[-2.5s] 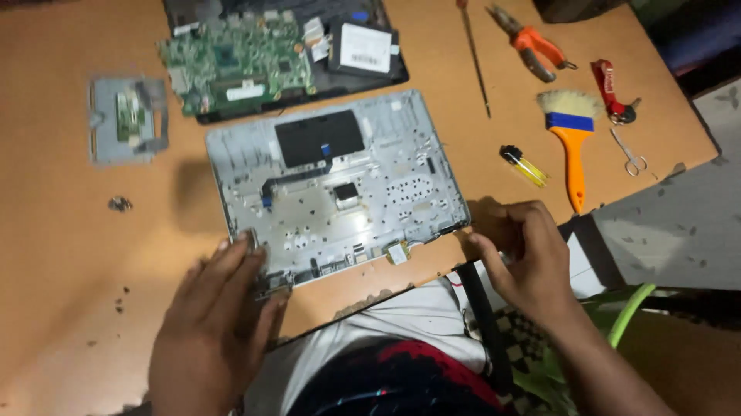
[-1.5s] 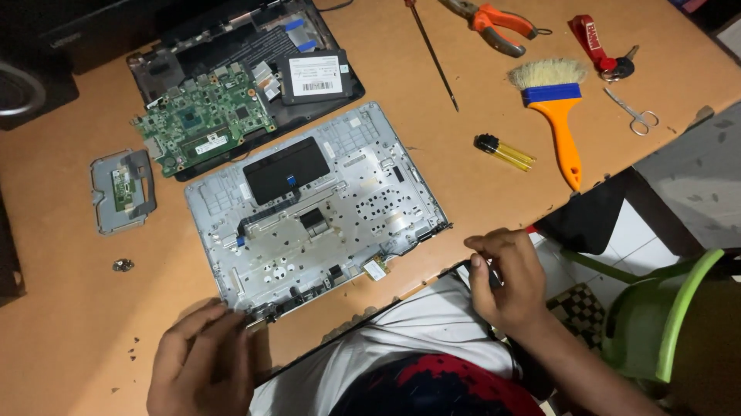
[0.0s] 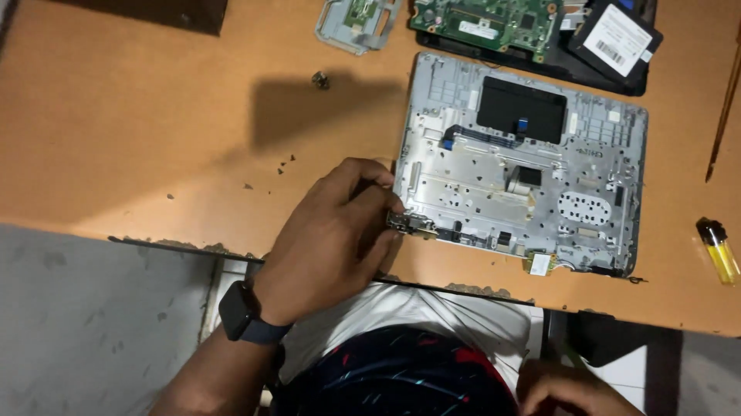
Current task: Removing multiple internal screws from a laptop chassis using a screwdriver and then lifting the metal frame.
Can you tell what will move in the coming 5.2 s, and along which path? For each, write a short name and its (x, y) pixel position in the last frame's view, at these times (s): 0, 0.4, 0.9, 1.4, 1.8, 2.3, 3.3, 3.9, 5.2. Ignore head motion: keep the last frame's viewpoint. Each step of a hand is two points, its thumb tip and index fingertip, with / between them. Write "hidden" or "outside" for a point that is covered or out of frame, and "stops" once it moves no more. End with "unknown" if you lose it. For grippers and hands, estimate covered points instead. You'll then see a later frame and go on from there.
silver laptop chassis frame: (521, 165) (479, 145) (450, 123) (444, 116) (446, 114) (445, 114) (439, 112) (436, 114) (452, 118)
small red-handled screwdriver: hidden hidden (415, 205) (413, 200) (413, 192) (419, 204) (395, 191) hidden (407, 195)
left hand: (388, 232)/(394, 217) (382, 225)/(383, 210) (378, 216)/(379, 192) (371, 193)/(377, 188) (375, 193)/(376, 193) (373, 193)/(375, 191) (354, 195)/(371, 196) (359, 193)/(372, 201) (363, 204)/(381, 196)
right hand: outside (548, 290)/(521, 275) (429, 203)/(426, 193) (424, 194)/(425, 187) (403, 207)/(419, 188) (431, 209)/(425, 200) (384, 190)/(414, 191) (392, 192)/(422, 193) (407, 197)/(423, 192)

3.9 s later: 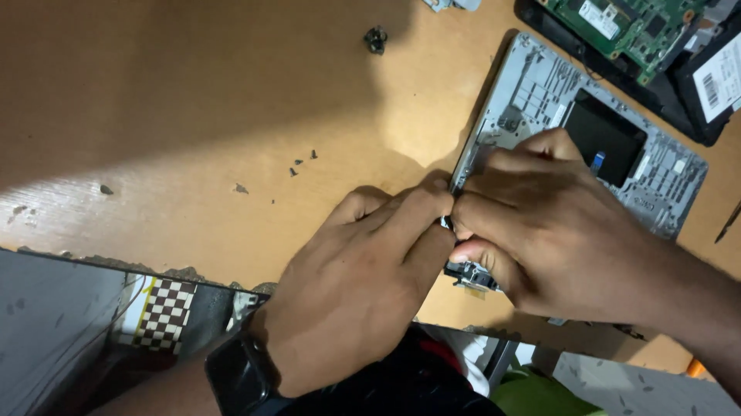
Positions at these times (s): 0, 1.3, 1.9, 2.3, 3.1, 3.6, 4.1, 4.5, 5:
silver laptop chassis frame: (575, 169) (592, 178) (586, 177) (588, 184) (599, 192) (595, 195) (587, 197) (587, 193) (575, 204)
small red-handled screwdriver: hidden (470, 239) hidden hidden (485, 243) (476, 247) (467, 252) (462, 256) (565, 263)
left hand: (424, 243)/(435, 252) (421, 253)/(448, 247) (427, 249)/(445, 253) (426, 258)/(445, 264) (438, 268)/(441, 260) (434, 283)/(442, 255) (437, 279)/(441, 252) (422, 270)/(440, 260) (418, 267)/(414, 283)
right hand: (455, 234)/(496, 247) (469, 242)/(493, 242) (457, 236)/(490, 247) (456, 245)/(487, 254) (490, 248)/(508, 238) (465, 263)/(487, 255) (448, 294)/(475, 251) (427, 285)/(482, 256) (466, 266)/(483, 284)

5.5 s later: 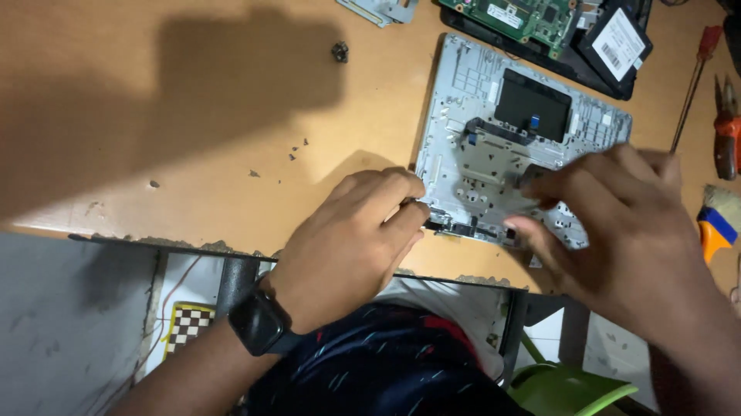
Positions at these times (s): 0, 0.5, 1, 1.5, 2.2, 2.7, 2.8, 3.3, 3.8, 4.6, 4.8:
silver laptop chassis frame: (521, 148) (558, 167) (568, 177) (572, 179) (572, 178) (575, 182) (577, 181) (573, 178) (571, 176) (591, 189) (595, 195)
small red-handled screwdriver: (544, 206) (529, 303) (499, 273) (504, 273) (503, 276) (505, 279) (507, 277) (503, 275) (504, 276) (528, 286) (653, 270)
left hand: (423, 224)/(418, 219) (438, 234)/(445, 225) (449, 239)/(449, 225) (436, 239)/(449, 241) (433, 239)/(448, 243) (439, 242)/(440, 251) (433, 242)/(443, 250) (432, 251)/(453, 232) (442, 244)/(447, 248) (463, 252)/(473, 234) (463, 212)/(482, 179)
right hand: (512, 225)/(540, 199) (506, 272)/(508, 278) (479, 253)/(488, 226) (488, 252)/(494, 223) (490, 251)/(494, 229) (493, 251)/(495, 228) (494, 252)/(497, 230) (492, 251)/(491, 226) (490, 249)/(490, 224) (523, 264)/(519, 229) (649, 247)/(630, 206)

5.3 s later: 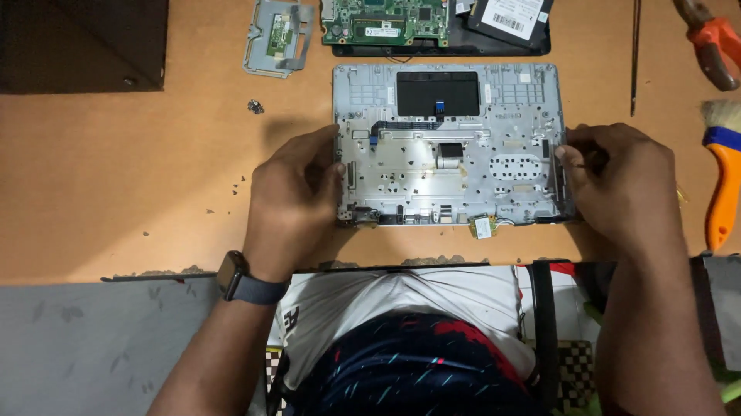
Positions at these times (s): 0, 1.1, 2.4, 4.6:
silver laptop chassis frame: (449, 146) (474, 136) (484, 4) outside
small red-handled screwdriver: (593, 156) (683, 189) hidden hidden
left hand: (333, 172)/(339, 129) (323, 173)/(310, 166) outside (355, 94)/outside
right hand: (566, 150)/(568, 139) (619, 167)/(615, 139) outside/(682, 24) outside/(657, 40)

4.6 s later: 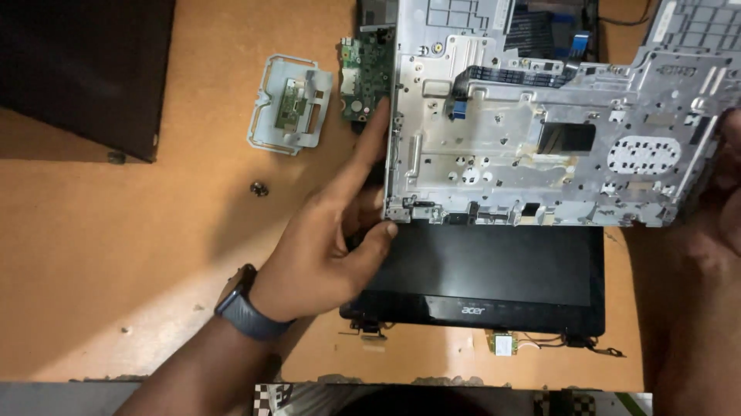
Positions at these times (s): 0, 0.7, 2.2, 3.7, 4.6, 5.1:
silver laptop chassis frame: (550, 102) (566, 99) (557, 106) (538, 128) stops
left hand: (394, 220)/(383, 103) (407, 218)/(384, 100) (387, 215)/(371, 114) (379, 234)/(362, 151) (380, 234)/(369, 143) (376, 237)/(368, 146)
right hand: (711, 111)/(731, 158) (735, 105)/outside (725, 125)/(737, 146) (725, 140)/(703, 139) (725, 140)/(707, 134) (722, 140)/(701, 137)

